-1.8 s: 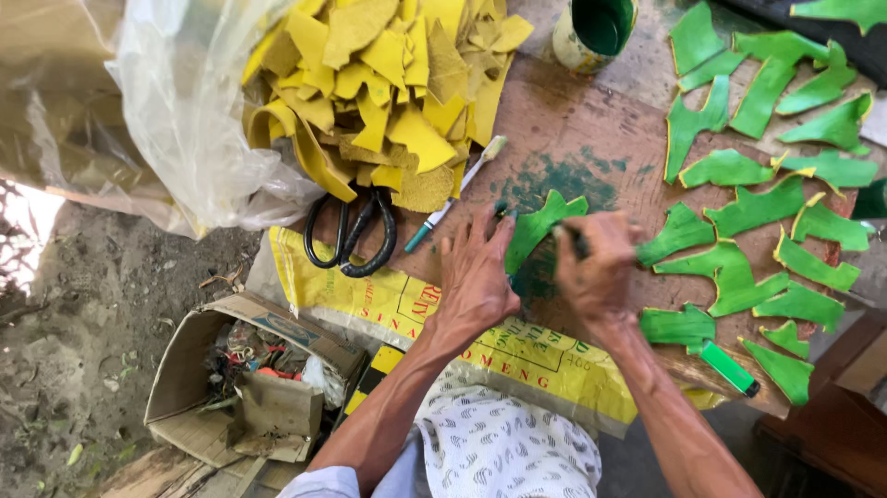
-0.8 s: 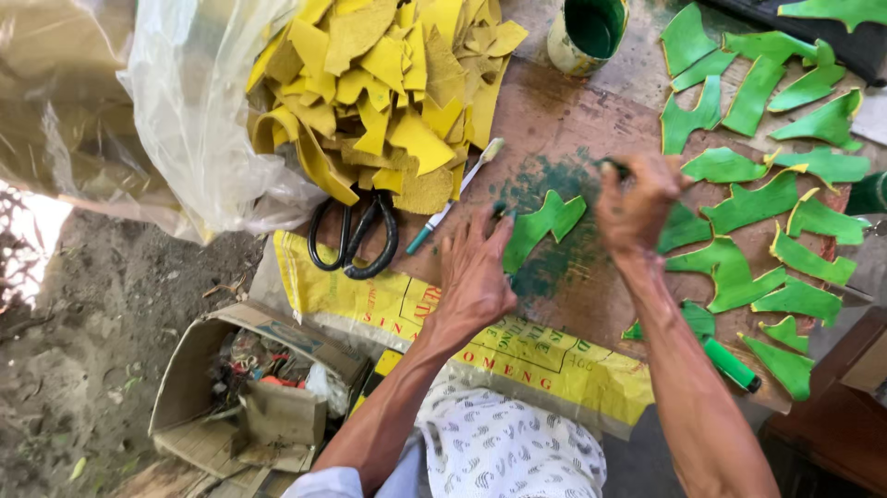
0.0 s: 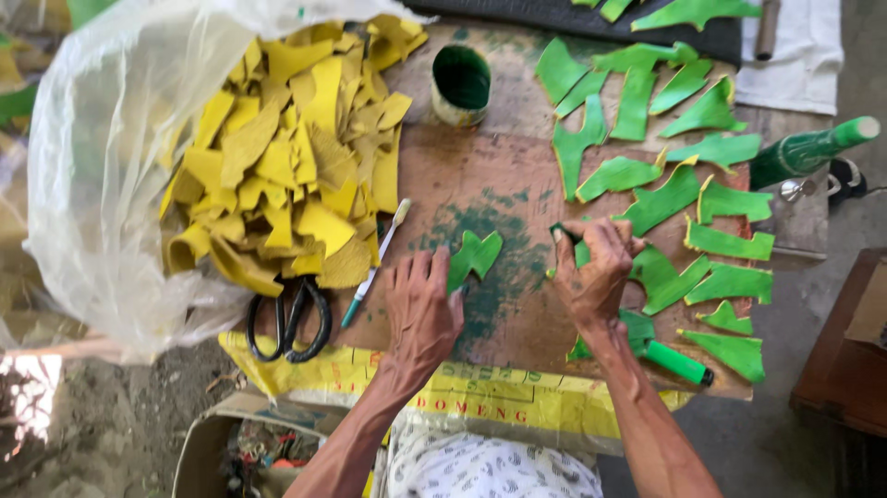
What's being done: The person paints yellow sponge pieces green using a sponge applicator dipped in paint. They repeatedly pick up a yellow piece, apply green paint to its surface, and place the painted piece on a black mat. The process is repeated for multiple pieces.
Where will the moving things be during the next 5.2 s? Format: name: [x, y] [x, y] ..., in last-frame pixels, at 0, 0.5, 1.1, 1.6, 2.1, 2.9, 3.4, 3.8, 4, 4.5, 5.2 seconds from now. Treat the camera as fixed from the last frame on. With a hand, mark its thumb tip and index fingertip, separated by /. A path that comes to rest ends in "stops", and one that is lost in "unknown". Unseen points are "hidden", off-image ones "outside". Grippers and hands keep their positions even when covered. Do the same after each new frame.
green-soaked sponge applicator: [563, 232] [615, 195] [577, 184] [511, 201] [368, 173] [492, 213] [470, 243] [471, 232] [469, 232] [457, 231] [445, 61]
branched green-painted sponge piece: [474, 257] outside hidden hidden hidden hidden hidden hidden hidden hidden hidden
left hand: [459, 295]/[446, 249] [570, 41]/outside outside [276, 137]/[294, 119] [242, 120]/[252, 108] [386, 325]/[384, 295] [405, 319]/[389, 283] [404, 314]/[393, 283] [404, 313]/[394, 282] [402, 314]/[384, 283] [406, 312]/[395, 277]
right hand: [557, 234]/[566, 232] [612, 198]/[621, 190] [576, 184]/[584, 177] [511, 198]/[513, 193] [376, 171]/[364, 164] [497, 216]/[492, 198] [478, 243]/[478, 217] [482, 237]/[480, 206] [477, 233]/[480, 213] [464, 242]/[469, 222] [453, 69]/[448, 51]

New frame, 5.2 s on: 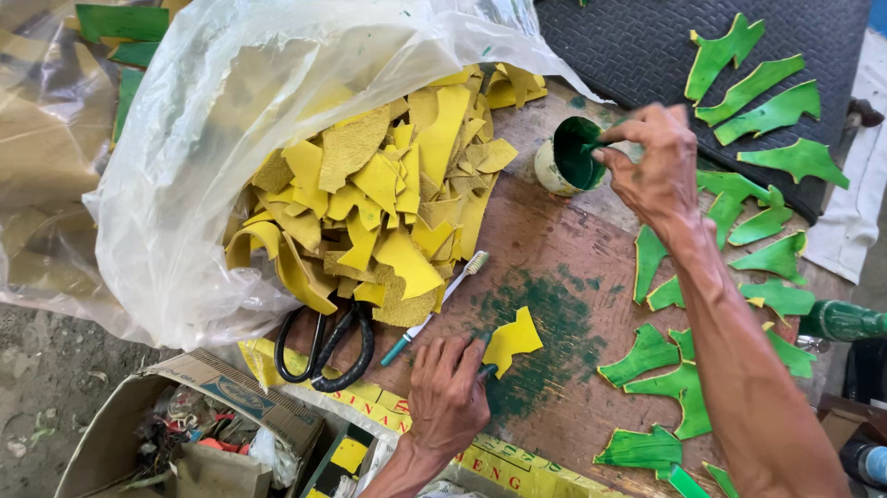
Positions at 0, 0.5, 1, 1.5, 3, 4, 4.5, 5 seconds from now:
green-soaked sponge applicator: [593, 149] [573, 165] [598, 165] [610, 159] [562, 322] [551, 275] [553, 271] [568, 286]
small notched sponge piece, yellow or green: [513, 340] [511, 330] [517, 334] [523, 336] [527, 306] [526, 301] [520, 315] [520, 315]
left hand: [476, 377]/[481, 340] [484, 368]/[484, 334] [476, 381]/[479, 347] [481, 369]/[482, 346] [494, 320]/[492, 289] [527, 381]/[531, 324] [537, 401]/[540, 360] [484, 356]/[495, 334]
right hand: [596, 159]/[601, 143] [576, 173]/[570, 158] [604, 169]/[601, 158] [610, 165]/[608, 150] [562, 320]/[567, 307] [560, 278]/[558, 270] [563, 271]/[562, 264] [578, 283]/[577, 275]

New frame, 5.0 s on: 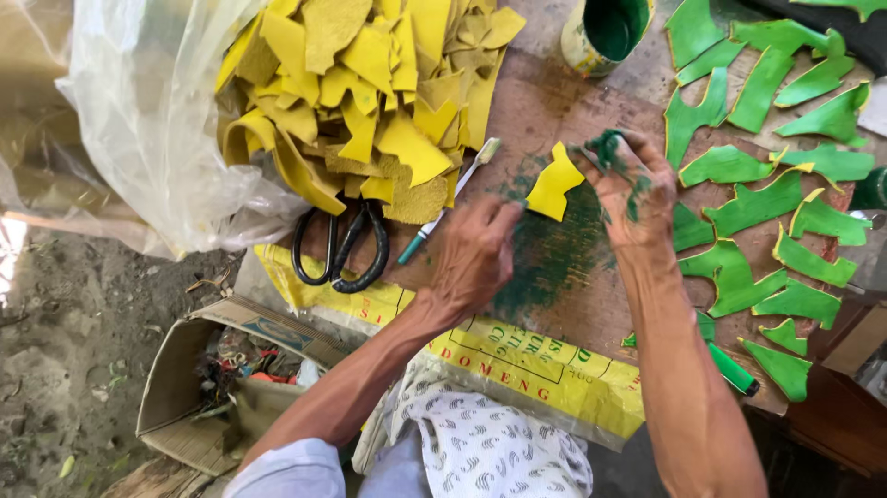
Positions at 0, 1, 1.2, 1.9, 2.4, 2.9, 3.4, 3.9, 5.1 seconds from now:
green-soaked sponge applicator: [606, 148] [565, 191] [555, 203] [543, 219] [571, 226] [569, 236] [590, 189] [601, 179] [577, 175]
small notched sponge piece, yellow or green: [554, 184] [541, 188] [537, 188] [528, 180] [529, 187] [541, 191] stops
left hand: [515, 232]/[525, 207] [504, 236]/[508, 220] [503, 239]/[507, 219] [500, 237]/[501, 218] [502, 237]/[501, 218] [508, 239]/[507, 220] [510, 240]/[504, 221] [509, 239]/[506, 222] [513, 240]/[510, 227]
right hand: [618, 141]/[616, 133] [566, 199]/[572, 188] [549, 211]/[553, 198] [524, 217]/[528, 209] [551, 219]/[558, 212] [548, 232]/[554, 222] [563, 187]/[569, 184] [580, 181]/[587, 177] [556, 180]/[558, 181]

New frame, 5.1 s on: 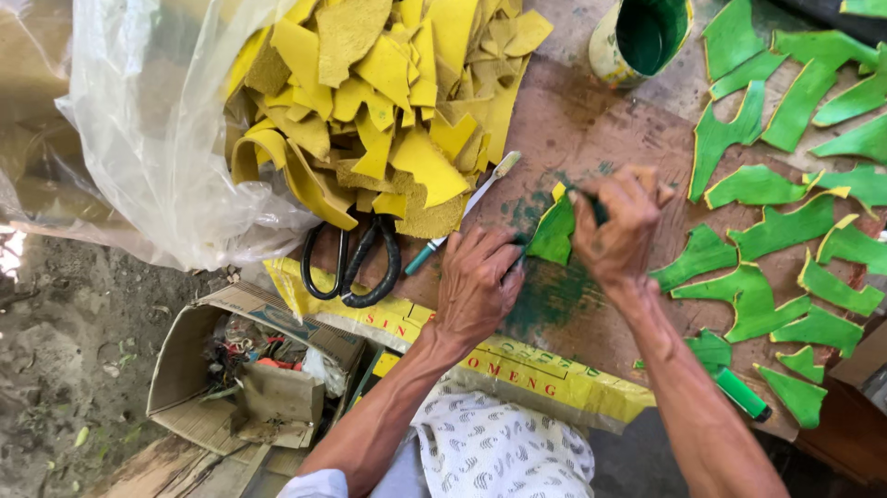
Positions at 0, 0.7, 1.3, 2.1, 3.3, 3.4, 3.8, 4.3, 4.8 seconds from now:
green-soaked sponge applicator: [590, 206] [600, 210] [577, 207] [590, 221] [540, 258] [564, 256] [595, 250] [577, 277] [614, 228]
right hand: [568, 208]/[570, 211] [599, 212]/[600, 205] [575, 203]/[574, 202] [571, 209]/[580, 210] [534, 247]/[538, 243] [551, 245]/[554, 241] [575, 246]/[581, 242] [569, 270]/[571, 263] [589, 228]/[598, 227]

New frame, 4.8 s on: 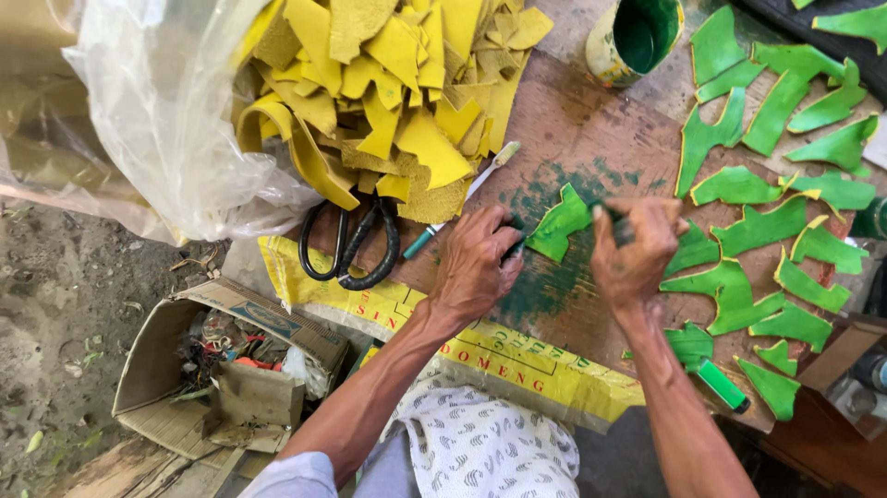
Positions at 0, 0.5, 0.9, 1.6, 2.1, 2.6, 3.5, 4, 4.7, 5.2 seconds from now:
green-soaked sponge applicator: [607, 214] [593, 202] [553, 240] [599, 213] [571, 213] [575, 238] [592, 228] [594, 216] [578, 231] [661, 160]
right hand: [584, 214]/[593, 213] [573, 206]/[578, 206] [558, 227]/[562, 224] [579, 209]/[585, 209] [568, 205]/[573, 203] [577, 220]/[583, 219] [567, 227]/[574, 226] [574, 213]/[579, 219] [574, 217]/[576, 216] [641, 161]/[650, 160]

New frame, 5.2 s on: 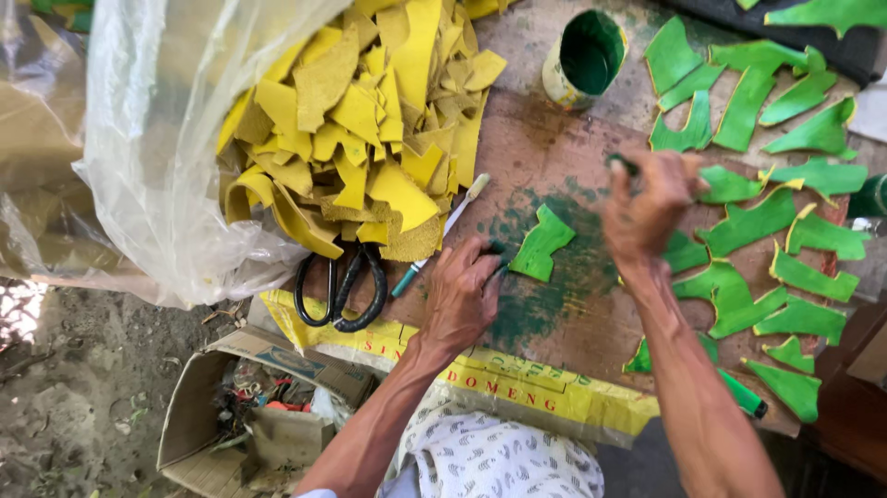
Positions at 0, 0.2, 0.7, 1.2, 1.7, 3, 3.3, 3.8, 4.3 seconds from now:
green-soaked sponge applicator: [622, 166] [625, 215] [660, 245] [677, 234] [683, 243] [683, 216] [613, 240] [587, 243] [586, 250]
small notched sponge piece, yellow or green: [542, 243] [549, 241] [582, 220] [585, 225] [566, 247] outside stops
translucent plastic bag: [164, 145] [164, 145] [164, 145] [164, 145] [164, 145] [164, 145] [164, 145] [216, 52] [226, 73]
left hand: [493, 273]/[497, 257] [502, 270]/[499, 232] [576, 250]/[580, 205] [576, 238]/[572, 202] [585, 213]/[582, 217] outside outside outside outside
right hand: [604, 169]/[611, 168] [626, 206]/[630, 209] [663, 242]/[665, 238] [677, 233]/[683, 227] [683, 241]/[691, 236] [680, 215]/[688, 209] [611, 239]/[617, 232] [589, 243]/[592, 238] [586, 250]/[589, 243]

